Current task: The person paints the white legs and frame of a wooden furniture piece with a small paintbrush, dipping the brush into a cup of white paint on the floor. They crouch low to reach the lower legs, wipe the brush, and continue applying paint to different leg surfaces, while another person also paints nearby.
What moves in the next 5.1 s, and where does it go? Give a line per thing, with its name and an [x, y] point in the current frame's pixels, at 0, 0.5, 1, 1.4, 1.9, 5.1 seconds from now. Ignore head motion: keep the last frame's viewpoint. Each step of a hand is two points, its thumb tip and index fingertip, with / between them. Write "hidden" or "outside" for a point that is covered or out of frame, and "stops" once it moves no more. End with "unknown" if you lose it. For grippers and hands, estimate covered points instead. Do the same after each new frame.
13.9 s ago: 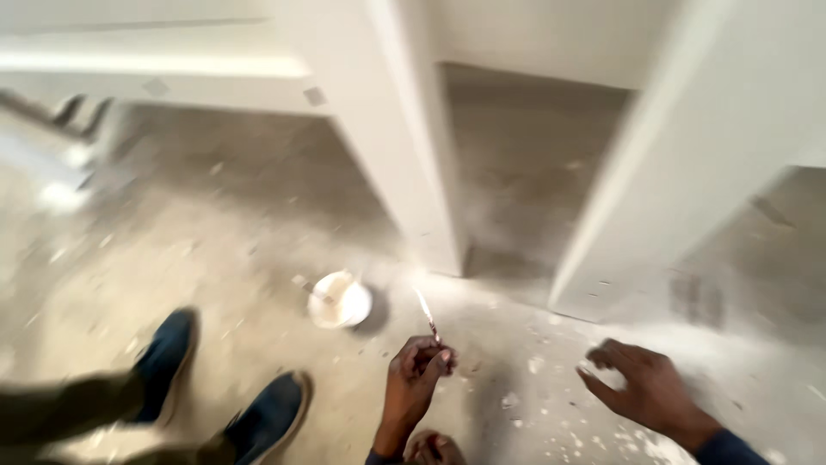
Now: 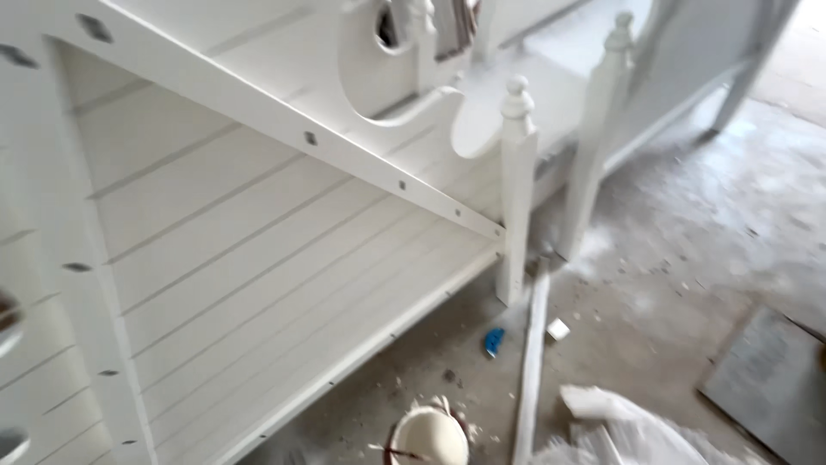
white paint cup: hidden [520, 405] [537, 395] [509, 411] [642, 294] hidden

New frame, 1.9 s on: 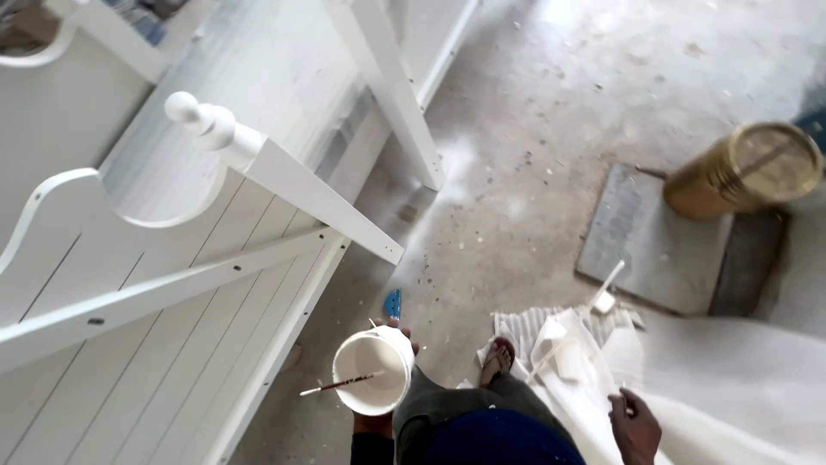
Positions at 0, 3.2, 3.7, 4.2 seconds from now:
white paint cup: [373, 371] hidden outside [385, 407]

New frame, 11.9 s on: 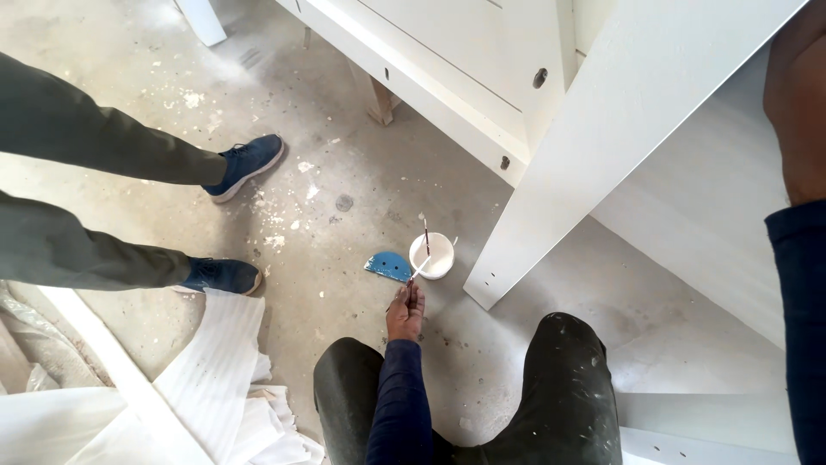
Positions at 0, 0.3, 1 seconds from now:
small paintbrush: [414, 275] [418, 274] [445, 283]
left hand: [404, 288]/[405, 283] [406, 288]/[408, 283] [435, 287]/[437, 287]

